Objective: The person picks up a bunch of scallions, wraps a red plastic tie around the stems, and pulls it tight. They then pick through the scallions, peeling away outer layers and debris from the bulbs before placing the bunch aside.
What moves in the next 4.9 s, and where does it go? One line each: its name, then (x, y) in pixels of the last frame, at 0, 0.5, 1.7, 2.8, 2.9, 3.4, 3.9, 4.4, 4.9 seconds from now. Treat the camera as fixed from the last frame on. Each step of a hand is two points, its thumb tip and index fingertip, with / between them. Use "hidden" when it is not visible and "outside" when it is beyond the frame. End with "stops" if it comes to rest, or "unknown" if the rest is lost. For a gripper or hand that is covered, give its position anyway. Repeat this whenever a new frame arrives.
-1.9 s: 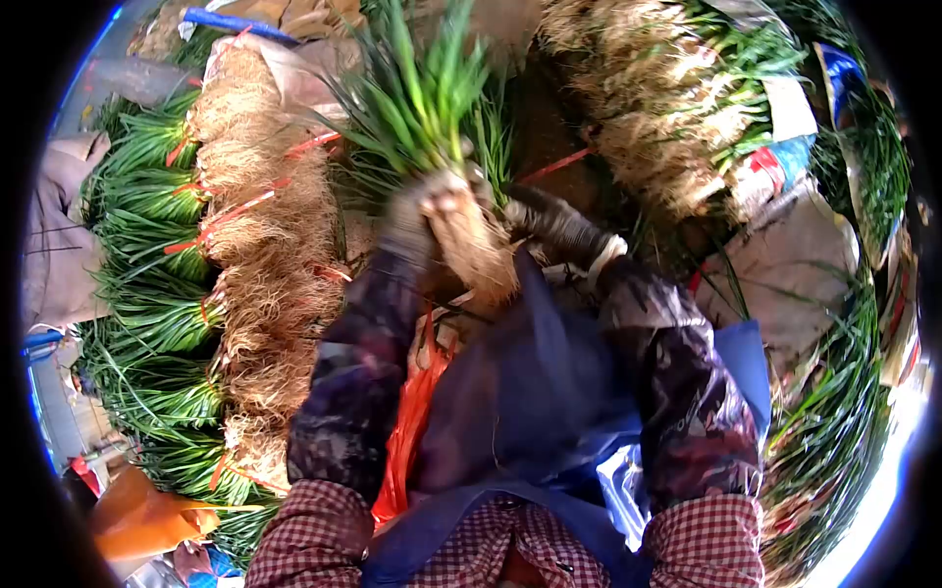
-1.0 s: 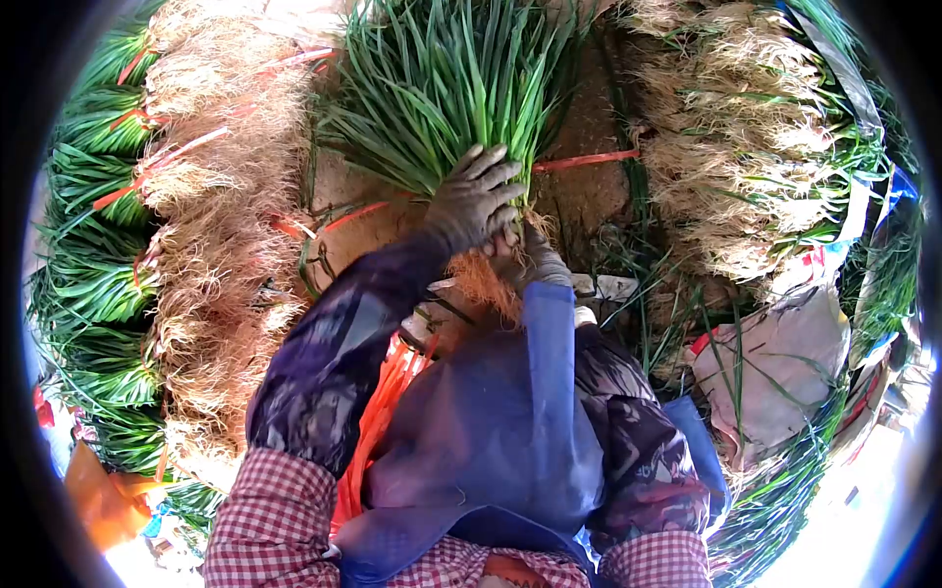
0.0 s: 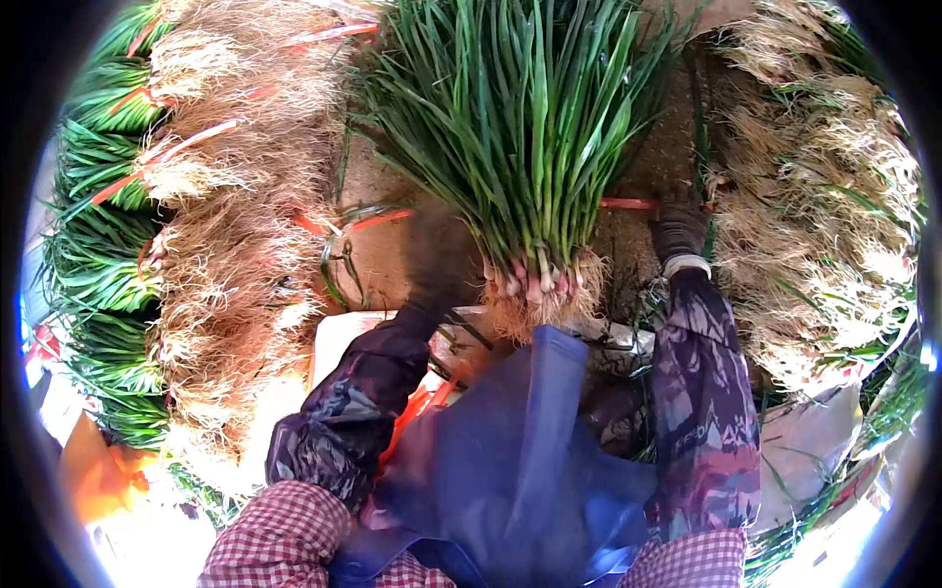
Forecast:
large bunch of scallions: (527, 162) (527, 162) (596, 154) (599, 148) (602, 148) (605, 156) (607, 147) (612, 150) (598, 142)
red plastic tie: (611, 203) (612, 208) (537, 200) (628, 192) (633, 190) (640, 175) (647, 191) (585, 179) (630, 130)
left hand: (463, 232)/(456, 207) (424, 216)/(412, 201) (510, 171)/(504, 184) (606, 202)/(599, 195) (601, 183)/(608, 172) (621, 191)/(617, 190) (644, 176)/(639, 183) (650, 219)/(644, 206) (641, 224)/(637, 211)
right hand: (663, 213)/(660, 184) (660, 224)/(666, 210) (683, 127)/(682, 129) (573, 215)/(579, 208) (594, 188)/(600, 190) (665, 158)/(651, 169) (613, 217)/(612, 213) (597, 274)/(596, 262) (622, 136)/(629, 126)

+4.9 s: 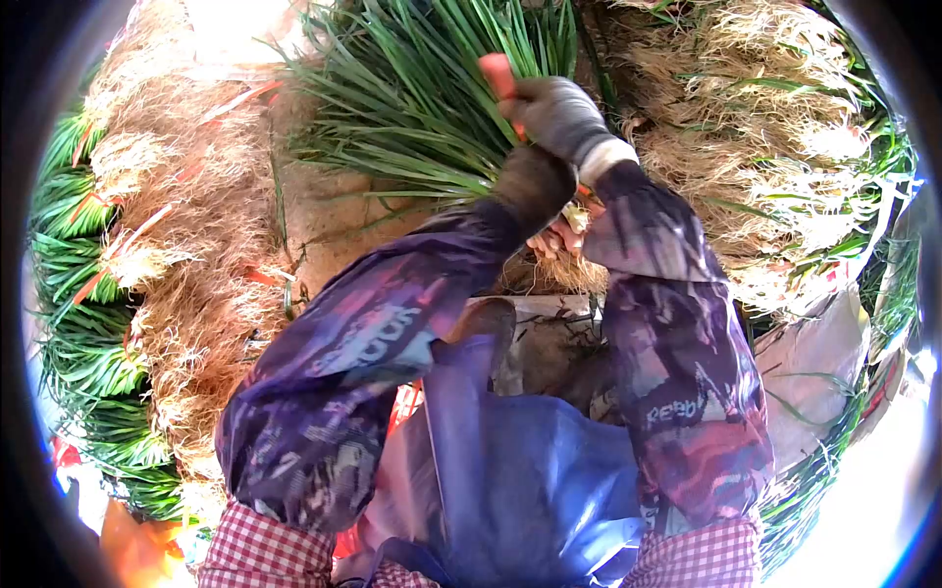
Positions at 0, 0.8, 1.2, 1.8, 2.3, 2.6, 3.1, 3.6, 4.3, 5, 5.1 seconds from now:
large bunch of scallions: (486, 125) (494, 135) (492, 133) (498, 132) (512, 139) (499, 148) (453, 191) (469, 170) (457, 169) (462, 155) (458, 148)
red plastic tie: (508, 103) (536, 152) (540, 145) (530, 127) (556, 154) (550, 171) (500, 192) (480, 179) (521, 156) (511, 126) (521, 105)
left hand: (549, 189)/(545, 178) (543, 144)/(540, 148) (537, 144)/(532, 139) (532, 128)/(538, 128) (544, 161)/(554, 154) (553, 178)/(555, 177) (504, 198)/(509, 204) (488, 139)/(502, 150) (558, 237)/(554, 238) (531, 206)/(496, 126) (520, 184)/(504, 108)
right hand: (498, 111)/(506, 99) (552, 160)/(554, 141) (550, 149)/(554, 130) (552, 138)/(544, 141) (488, 215)/(484, 209) (592, 94)/(587, 105) (566, 145)/(550, 112) (596, 161)/(601, 141) (540, 162)/(532, 116) (514, 120)/(503, 122) (514, 82)/(500, 85)

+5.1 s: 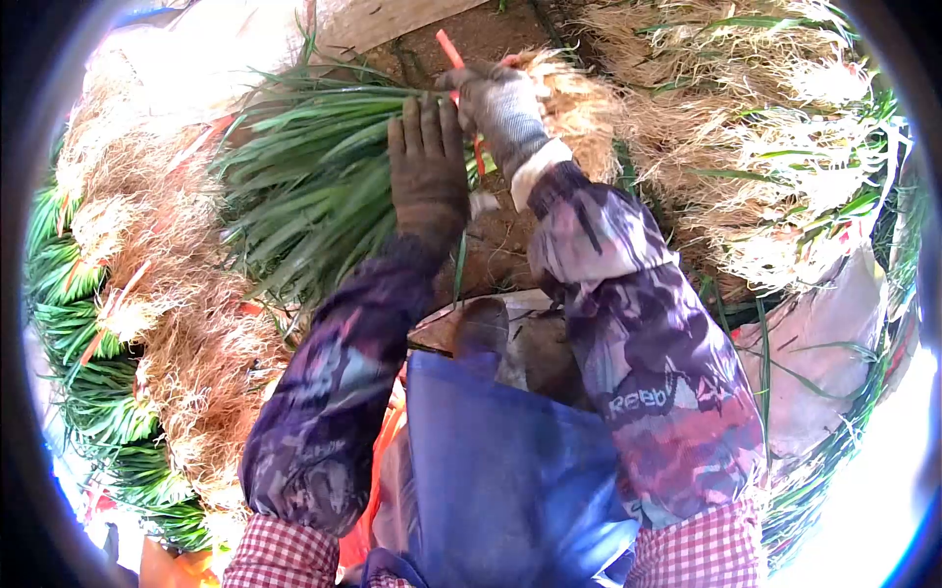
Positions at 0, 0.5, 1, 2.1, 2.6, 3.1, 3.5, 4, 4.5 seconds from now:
large bunch of scallions: (405, 154) (416, 150) (396, 144) (400, 133) (416, 120) (424, 119) (398, 113) (393, 120) (302, 248)
red plastic tie: (462, 96) (508, 137) (509, 147) (503, 118) (476, 122) (500, 168) (524, 167) (493, 134) (520, 335)
left hand: (483, 179)/(448, 102) (462, 194)/(464, 119) (491, 165)/(500, 102) (485, 162)/(493, 109) (492, 119)/(497, 85) (491, 150)/(498, 105) (496, 150)/(509, 97) (422, 207)/(444, 191) (344, 256)/(462, 155)
right hand: (449, 72)/(437, 78) (520, 163)/(498, 170) (531, 40)/(507, 45) (550, 76)/(529, 87) (484, 128)/(471, 182) (443, 248)/(450, 257) (568, 251)/(580, 217) (563, 217)/(579, 207) outside

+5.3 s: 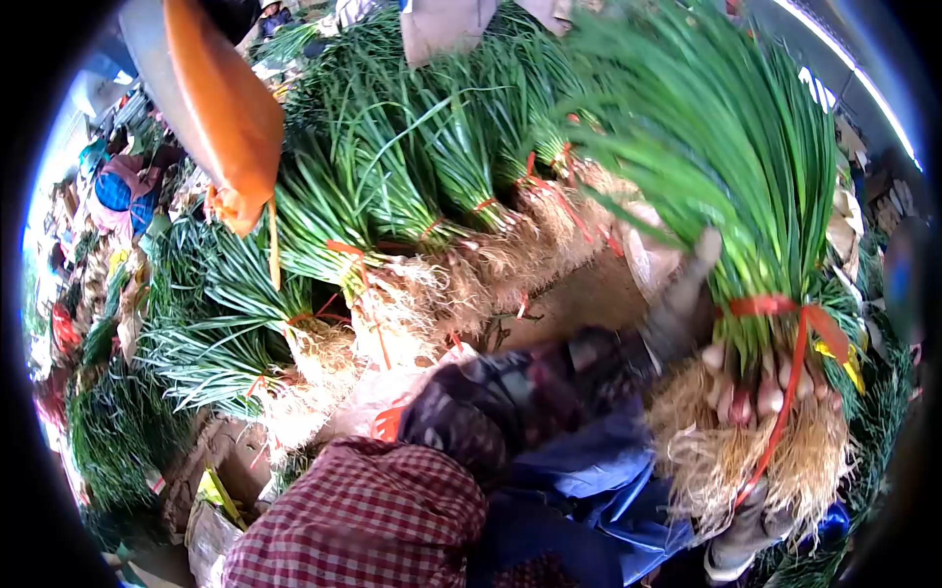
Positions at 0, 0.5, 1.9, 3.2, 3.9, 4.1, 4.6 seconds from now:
large bunch of scallions: (743, 257) (362, 123) (370, 204) (347, 213) (355, 201) (354, 210) (359, 220)
red plastic tie: (787, 309) (379, 130) (384, 221) (359, 224) (369, 224) (369, 227) (369, 234)
bundle of red plastic ties: (390, 422) (390, 422) (390, 422) (390, 422) (390, 422) (390, 422) (424, 422)
left hand: (704, 228)/(764, 226) (296, 124)/(335, 114) (359, 167)/(335, 132) (368, 158)/(356, 155) (394, 148)/(401, 134) (387, 171)/(400, 156) (484, 405)/(468, 384)
right hand: (751, 468)/(776, 452) (369, 232)/(381, 235) (401, 296)/(426, 308) (392, 303)/(398, 309) (381, 311)/(391, 314) (388, 321)/(399, 321) (598, 369)/(595, 368)

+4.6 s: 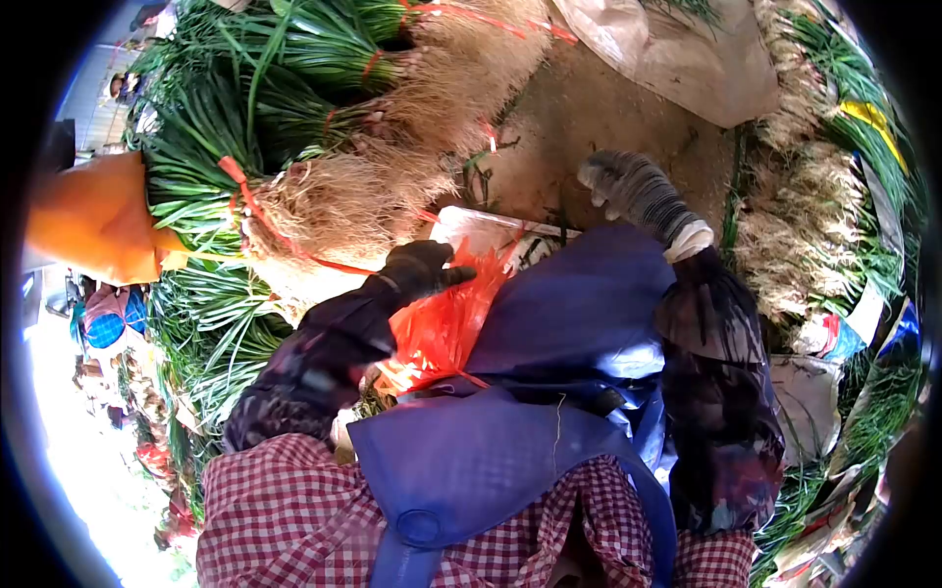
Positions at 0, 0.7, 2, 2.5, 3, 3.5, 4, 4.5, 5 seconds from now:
bundle of red plastic ties: (442, 316) (493, 254) (499, 255) (469, 284) stops
red plastic tie: hidden hidden (586, 173) (719, 106) (702, 130) (650, 170) (661, 167) (693, 221) (693, 221)
left hand: (472, 278)/(449, 259) (519, 191)/(520, 182) (521, 197)/(528, 192) (535, 201)/(538, 154) (639, 116)/(635, 120) (577, 148)/(572, 142) (551, 166)/(556, 130) (726, 273)/(720, 270) (777, 386)/(794, 355)
right hand: (584, 176)/(583, 175) (601, 153)/(598, 151) (602, 177)/(594, 167) (756, 134)/(755, 133) (750, 159)/(745, 154) (702, 201)/(702, 198) (725, 231)/(734, 210) (701, 378)/(704, 372) (786, 422)/(793, 405)

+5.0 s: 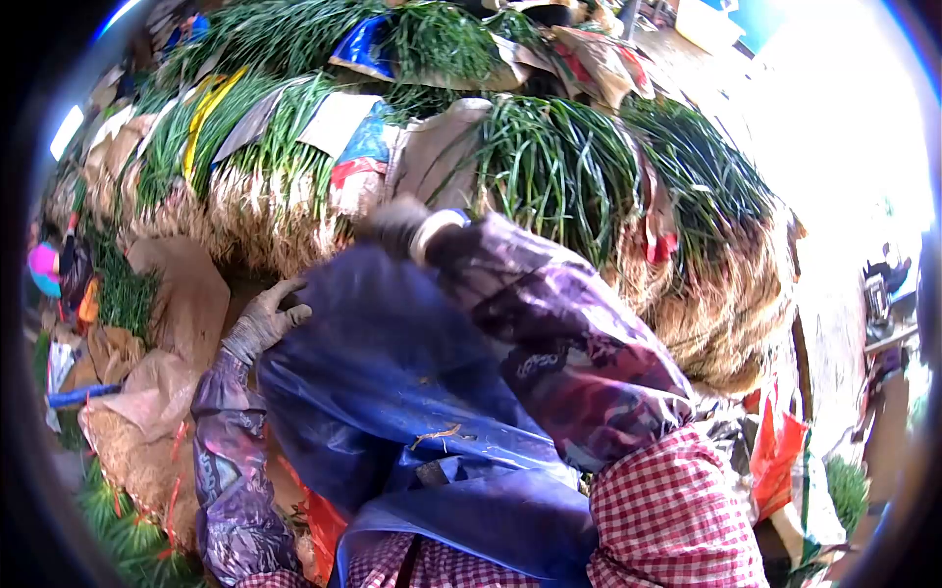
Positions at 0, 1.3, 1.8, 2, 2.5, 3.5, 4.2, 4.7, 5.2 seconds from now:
single scallion: hidden (548, 219) (559, 250) (531, 251) (490, 278) (530, 291) (517, 309) (515, 307) (478, 275)
left hand: (311, 316)/(302, 284) (460, 290)/(458, 269) (541, 276)/(546, 279) (545, 284)/(550, 291) (501, 313)/(509, 314) (526, 347)/(534, 362) (496, 343)/(508, 363) (492, 344)/(501, 365) (452, 335)/(471, 364)
right hand: (386, 241)/(372, 237) (556, 242)/(558, 242) (568, 308)/(565, 303) (577, 350)/(570, 348) (562, 419)/(573, 417) (541, 302)/(545, 311) (542, 337)/(548, 342) (508, 338)/(509, 340) (484, 326)/(492, 314)

